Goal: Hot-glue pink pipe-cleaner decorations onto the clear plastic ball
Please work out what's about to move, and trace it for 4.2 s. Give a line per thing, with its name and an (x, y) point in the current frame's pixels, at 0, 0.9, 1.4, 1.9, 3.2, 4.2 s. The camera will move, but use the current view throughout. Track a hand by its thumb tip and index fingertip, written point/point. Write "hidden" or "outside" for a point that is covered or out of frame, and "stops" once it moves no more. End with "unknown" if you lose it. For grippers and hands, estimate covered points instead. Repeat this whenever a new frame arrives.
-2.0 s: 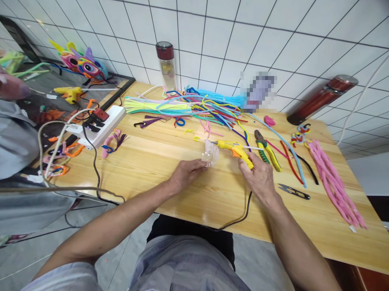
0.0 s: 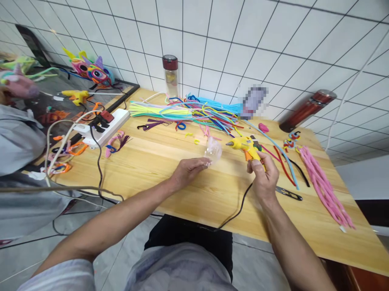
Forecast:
clear plastic ball: (213, 150) (204, 156) (198, 154) stops
yellow hot glue gun: (248, 146) (239, 143) (235, 150) (230, 151) stops
left hand: (207, 167)/(211, 167) (193, 143)/(193, 148) (191, 142)/(188, 146) stops
right hand: (253, 160)/(248, 154) (242, 156)/(241, 151) (237, 160)/(238, 153) (233, 162)/(231, 154) (235, 163)/(235, 155) (235, 162)/(234, 155)

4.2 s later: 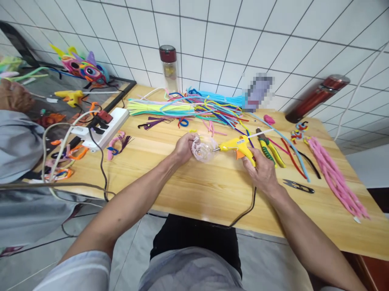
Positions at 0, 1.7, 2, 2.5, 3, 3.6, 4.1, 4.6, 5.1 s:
clear plastic ball: (204, 149) (201, 148) (201, 147) (196, 142) (198, 144) (195, 141) (200, 146) (200, 146) (202, 144)
yellow hot glue gun: (239, 146) (234, 146) (233, 145) (229, 146) (230, 144) (229, 146) (233, 144) (236, 144) (237, 144)
left hand: (196, 138)/(195, 141) (193, 137)/(194, 137) (193, 139)/(198, 135) (191, 136)/(196, 128) (192, 136)/(198, 127) (190, 134)/(195, 126) (192, 138)/(194, 135) (192, 136)/(192, 136) (192, 133)/(191, 136)
right hand: (243, 157)/(242, 150) (240, 158)/(238, 150) (239, 158)/(236, 149) (237, 159)/(234, 149) (236, 157)/(234, 148) (236, 157)/(233, 148) (239, 156)/(236, 148) (241, 157)/(239, 149) (243, 156)/(240, 149)

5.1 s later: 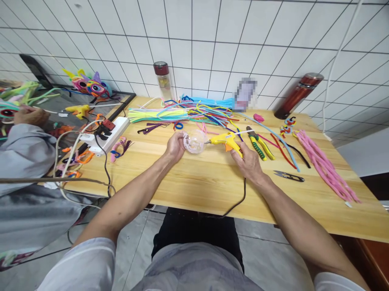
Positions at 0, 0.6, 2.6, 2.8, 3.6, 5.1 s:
clear plastic ball: (194, 142) (207, 143) stops
left hand: (185, 133)/(183, 136) (209, 148)/(208, 147) (209, 152)/(208, 156) stops

